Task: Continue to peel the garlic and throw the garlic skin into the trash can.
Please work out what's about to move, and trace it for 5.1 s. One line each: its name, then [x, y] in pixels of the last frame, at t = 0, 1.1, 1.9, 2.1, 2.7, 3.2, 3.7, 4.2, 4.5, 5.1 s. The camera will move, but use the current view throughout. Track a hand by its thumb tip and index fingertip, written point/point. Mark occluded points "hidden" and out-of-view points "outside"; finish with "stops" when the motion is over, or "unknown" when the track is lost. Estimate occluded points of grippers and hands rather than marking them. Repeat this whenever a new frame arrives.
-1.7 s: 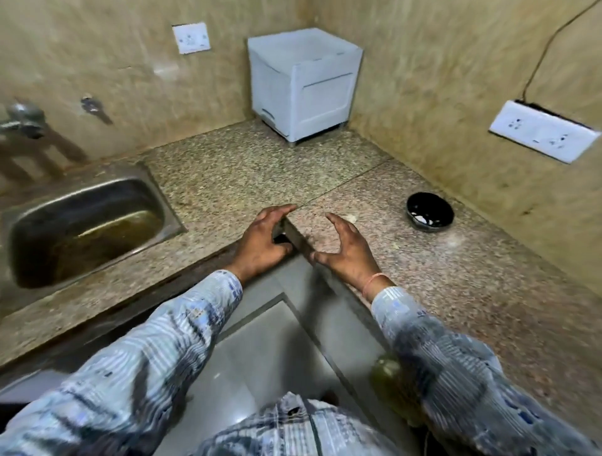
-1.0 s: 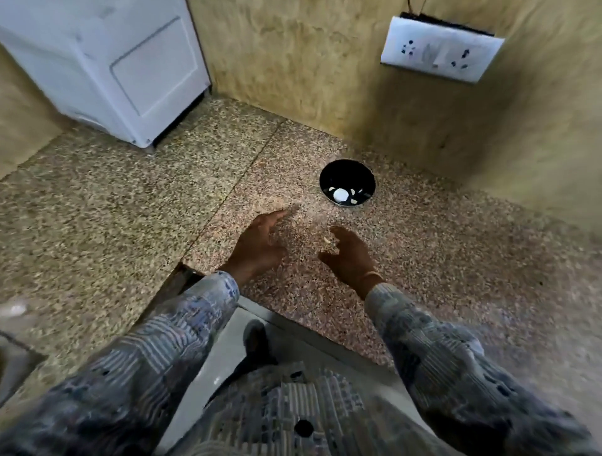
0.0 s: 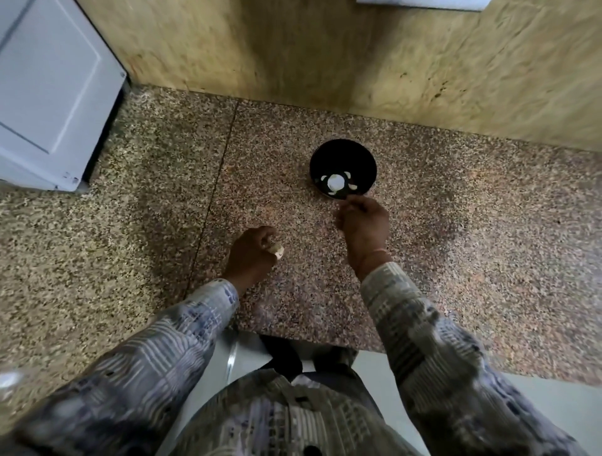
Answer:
partial garlic bulb: [277, 251] [300, 258] [297, 245] [295, 243] [286, 245] [270, 248] stops
garlic clove: hidden hidden hidden hidden [308, 255] [320, 266] [325, 261] stops
left hand: [280, 255]/[279, 236] [299, 263]/[302, 250] [299, 249]/[301, 238] [297, 248]/[299, 237] [285, 247]/[287, 236] [270, 236]/[269, 224] [316, 261]/[318, 263] stops
right hand: [339, 214]/[337, 208] [306, 263]/[309, 254] [307, 251]/[307, 247] [306, 249]/[305, 246] [312, 261]/[310, 251] [326, 270]/[321, 264] [330, 267]/[327, 266] stops

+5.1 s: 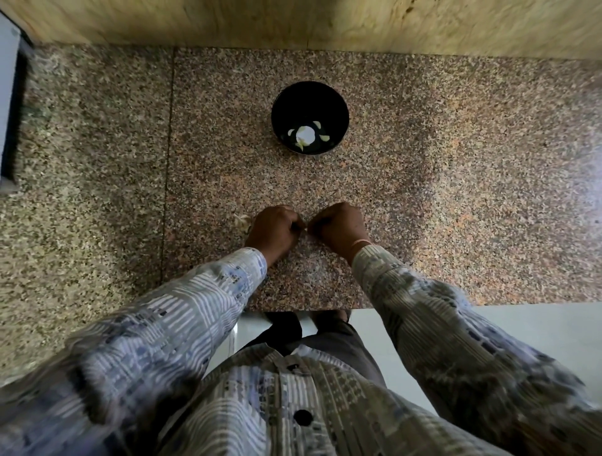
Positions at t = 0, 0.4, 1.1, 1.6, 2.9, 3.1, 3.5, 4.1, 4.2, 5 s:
garlic clove: [307, 228] [306, 228] [309, 213] [345, 184] [317, 226] [320, 226] [330, 214] [329, 221] [327, 224] [318, 226]
left hand: [298, 230]/[302, 228] [299, 230]/[304, 227] [300, 210]/[304, 208] [338, 195]/[347, 186] [311, 229]/[312, 225] [312, 229]/[318, 228] [308, 229]/[304, 217] [330, 230]/[329, 223] [328, 231]/[329, 223] [319, 236]/[317, 228]
right hand: [313, 229]/[311, 231] [315, 225]/[309, 229] [321, 212]/[315, 211] [360, 178]/[354, 179] [323, 224]/[321, 223] [327, 227]/[325, 221] [346, 218]/[338, 211] [342, 230]/[339, 222] [339, 231]/[337, 225] [330, 231]/[325, 221]

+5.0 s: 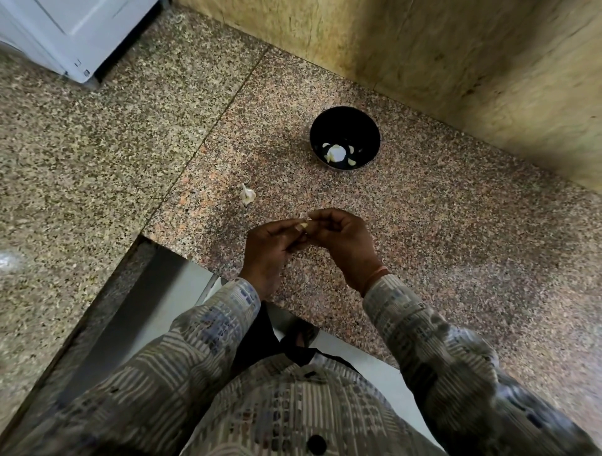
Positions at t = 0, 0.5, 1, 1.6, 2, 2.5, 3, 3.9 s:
garlic clove: [305, 225] [303, 230] [286, 224] [302, 190] [297, 189] stops
papery garlic skin: hidden [302, 219] [302, 219] [302, 219] [305, 225] [310, 231] [316, 238] outside
left hand: [300, 231]/[302, 224] [297, 234]/[303, 228] [281, 225]/[283, 223] [298, 194]/[301, 196] [268, 234]/[274, 236] [279, 233]/[282, 233] [257, 238]/[264, 238] outside
right hand: [310, 231]/[311, 220] [308, 236]/[308, 226] [314, 227]/[313, 222] [326, 224]/[322, 226] [310, 239]/[291, 214] [323, 263]/[325, 265] [317, 242]/[311, 234] outside

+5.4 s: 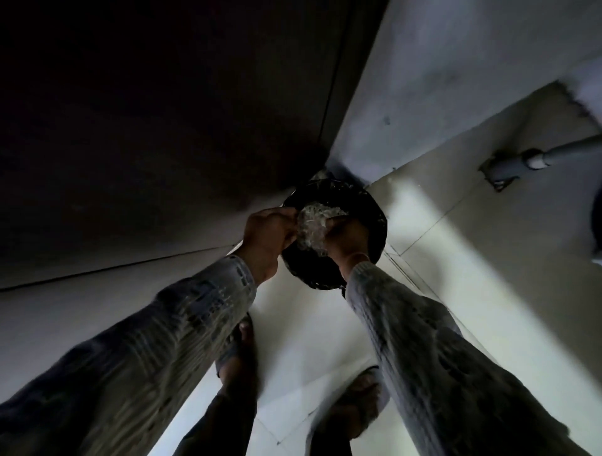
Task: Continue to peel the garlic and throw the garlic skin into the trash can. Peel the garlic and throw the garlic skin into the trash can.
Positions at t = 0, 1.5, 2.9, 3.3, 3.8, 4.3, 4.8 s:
left hand: [291, 222]/[298, 214] [281, 196]/[326, 203] unknown
right hand: [329, 235]/[326, 231] [408, 223]/[368, 222] unknown

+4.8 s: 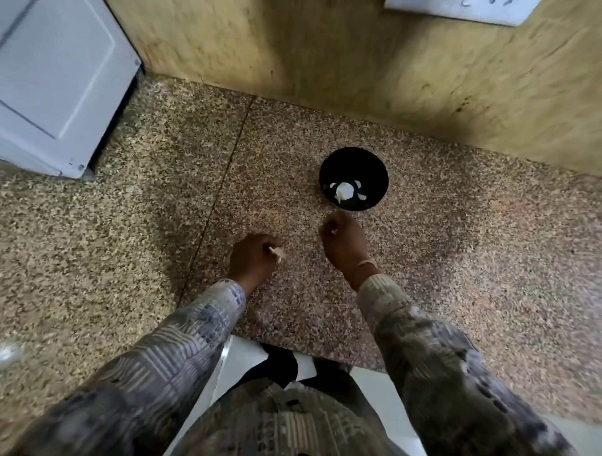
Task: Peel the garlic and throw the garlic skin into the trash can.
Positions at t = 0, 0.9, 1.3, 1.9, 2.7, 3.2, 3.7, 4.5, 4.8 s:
partial garlic bulb: [277, 253] [307, 253] [304, 253] [293, 243] stops
garlic clove: [334, 230] [363, 192] stops
garlic clove: hidden hidden [337, 261] [325, 266] hidden hidden hidden [327, 266] [326, 260]
left hand: [279, 255]/[279, 248] [313, 260]/[311, 247] [306, 257]/[306, 249] [321, 272]/[326, 258] [315, 279]/[313, 277] [315, 279]/[315, 276] [314, 276]/[314, 275] [321, 266]/[326, 268] [321, 262]/[326, 261]
right hand: [325, 229]/[325, 230] [319, 257]/[315, 250] [331, 263]/[328, 258] [326, 277]/[323, 270] [324, 272]/[327, 275] [331, 272]/[328, 276] [330, 270]/[329, 274] [336, 271]/[332, 268] [333, 268]/[330, 261]

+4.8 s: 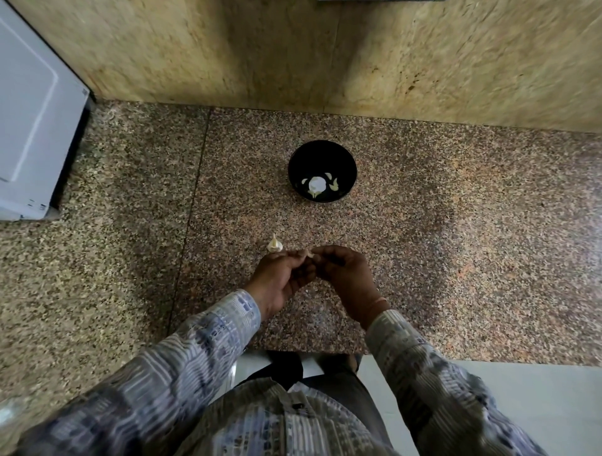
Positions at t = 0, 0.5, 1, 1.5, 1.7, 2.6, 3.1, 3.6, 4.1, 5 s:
papery garlic skin: hidden hidden hidden hidden hidden hidden hidden hidden [284, 381] outside
left hand: [304, 257]/[309, 255] [311, 257]/[311, 257] [310, 259]/[310, 258] [306, 254]/[311, 258] [305, 253]/[309, 260] [290, 271]/[298, 257] [310, 310]/[311, 308] [295, 308]/[297, 299] [219, 430]/[202, 431] outside
right hand: [317, 262]/[313, 255] [317, 260]/[315, 254] [319, 265]/[315, 260] [322, 258]/[316, 257] [320, 259]/[315, 257] [336, 271]/[333, 267] [338, 280]/[337, 276] [353, 292]/[354, 289] [279, 393]/[274, 393] outside

